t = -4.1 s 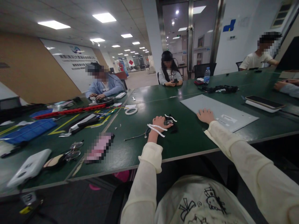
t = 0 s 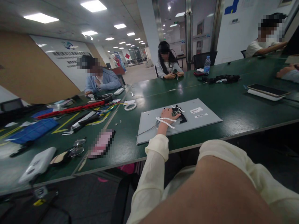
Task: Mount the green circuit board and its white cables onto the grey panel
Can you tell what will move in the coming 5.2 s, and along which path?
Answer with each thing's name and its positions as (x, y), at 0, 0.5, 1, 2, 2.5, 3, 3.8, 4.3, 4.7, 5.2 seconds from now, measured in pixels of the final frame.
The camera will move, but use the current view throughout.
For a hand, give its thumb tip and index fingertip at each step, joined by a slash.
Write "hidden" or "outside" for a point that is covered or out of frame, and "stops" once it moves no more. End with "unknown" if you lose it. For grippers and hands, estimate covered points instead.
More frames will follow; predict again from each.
white tape strip: (168, 119) (168, 118) (167, 118) (164, 119) (164, 118) (168, 112) (168, 112) (168, 112) (177, 108) (180, 115)
white tape strip: (165, 123) (165, 121) (163, 122) (162, 123) (162, 122) (165, 115) (167, 117) (166, 118) (156, 121) (165, 126)
left hand: (179, 115)/(172, 112) (179, 114)/(172, 111) (176, 112)/(171, 111) (169, 112)/(167, 110) (169, 111)/(167, 108) (173, 109)/(173, 109) (172, 105)/(171, 100) (168, 104)/(169, 101) (171, 104)/(174, 112) (178, 114)/(178, 119)

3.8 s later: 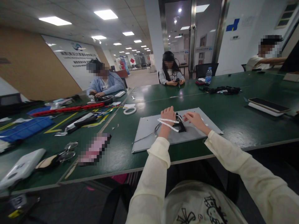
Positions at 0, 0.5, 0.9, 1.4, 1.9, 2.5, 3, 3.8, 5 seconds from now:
white tape strip: (169, 120) (169, 120) (178, 117) (182, 123) (182, 126) (181, 127) hidden hidden hidden
white tape strip: (168, 125) (167, 126) (156, 129) (165, 135) (169, 137) (167, 138) (170, 141) (153, 126) (158, 122)
left hand: (173, 112)/(173, 108) (169, 112)/(170, 109) (172, 112)/(175, 121) (179, 123)/(179, 128) (179, 126)/(177, 129) (177, 128)/(174, 129) (181, 123)/(184, 120) (162, 110)/(162, 115) (156, 129)/(160, 124)
right hand: (184, 115)/(182, 118) (178, 118)/(180, 124) (185, 116)/(188, 121) (188, 121)/(188, 125) (188, 123)/(189, 125) (189, 124)/(192, 123) (179, 134)/(178, 130) (164, 133)/(161, 134) (162, 124)/(161, 125)

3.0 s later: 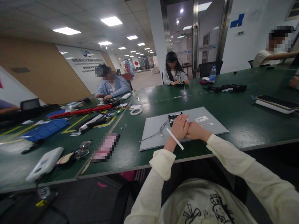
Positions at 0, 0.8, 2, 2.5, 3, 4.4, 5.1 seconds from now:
grey panel: (182, 128) (182, 128) (182, 128) (182, 128) (182, 128) (192, 121) (225, 116)
green circuit board in black bracket with cables: (175, 119) (175, 119) (175, 119) (175, 119) (175, 119) (185, 115) (216, 108)
white tape strip: (175, 139) (159, 125) (163, 120) (164, 122) (164, 121) (174, 114) hidden
white tape strip: (181, 116) (181, 116) (181, 116) (181, 116) (181, 116) (192, 111) (219, 103)
left hand: (186, 121)/(188, 119) (166, 109)/(167, 114) (162, 128)/(165, 123) (163, 127)/(165, 121) (164, 126)/(166, 120) (154, 118)/(155, 114) (158, 120)/(159, 117)
right hand: (184, 132)/(183, 129) (170, 131)/(167, 132) (167, 123)/(166, 123) (167, 128)/(168, 129) (166, 133)/(166, 129) (173, 130)/(171, 123) (194, 111)/(197, 109)

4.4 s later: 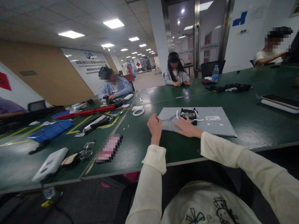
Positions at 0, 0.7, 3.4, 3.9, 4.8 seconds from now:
grey panel: (196, 121) (230, 116) (243, 114) stops
green circuit board in black bracket with cables: (188, 116) (220, 108) hidden hidden (181, 121)
white tape strip: (177, 114) hidden hidden hidden (169, 123)
white tape strip: (195, 111) (223, 103) hidden hidden (184, 112)
left hand: (157, 118)/(158, 115) (161, 121)/(162, 117) (166, 122)/(168, 121) (166, 122)/(169, 122) (163, 117)/(164, 118)
right hand: (176, 131)/(173, 124) (197, 111)/(200, 109) unknown

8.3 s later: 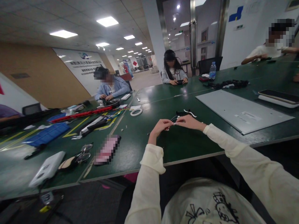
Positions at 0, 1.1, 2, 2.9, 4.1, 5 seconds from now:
white tape strip: hidden hidden (186, 117) (162, 125) stops
white tape strip: (176, 124) (161, 128) stops
left hand: (174, 124)/(174, 126) (169, 118)/(169, 123) (170, 119)/(170, 124) (170, 125)/(170, 126) (171, 118)/(171, 123) (171, 119)/(171, 123)
right hand: (177, 124)/(176, 125) (169, 121)/(171, 123) (191, 117)/(192, 119) (164, 126)/(167, 129) (195, 108)/(196, 111) (189, 113)/(191, 114)

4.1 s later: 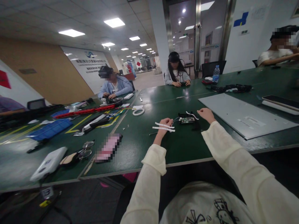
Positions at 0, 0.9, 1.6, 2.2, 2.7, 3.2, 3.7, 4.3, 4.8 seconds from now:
green circuit board in black bracket with cables: (187, 120) (187, 120) (187, 120) (187, 120) (187, 120) (187, 120) (183, 123) stops
white tape strip: (164, 125) (165, 125) (165, 125) (159, 128) stops
white tape strip: (164, 129) (164, 129) (164, 129) (157, 131) stops
white tape strip: (192, 115) (190, 114) (169, 110) (162, 124) stops
right hand: (198, 110)/(199, 113) (192, 115)/(193, 116) (175, 113)/(176, 113) (163, 130)/(159, 130) (165, 133)/(160, 123) (186, 125)/(185, 112) (183, 130)/(179, 110) (186, 119)/(185, 106) (211, 111)/(216, 109)

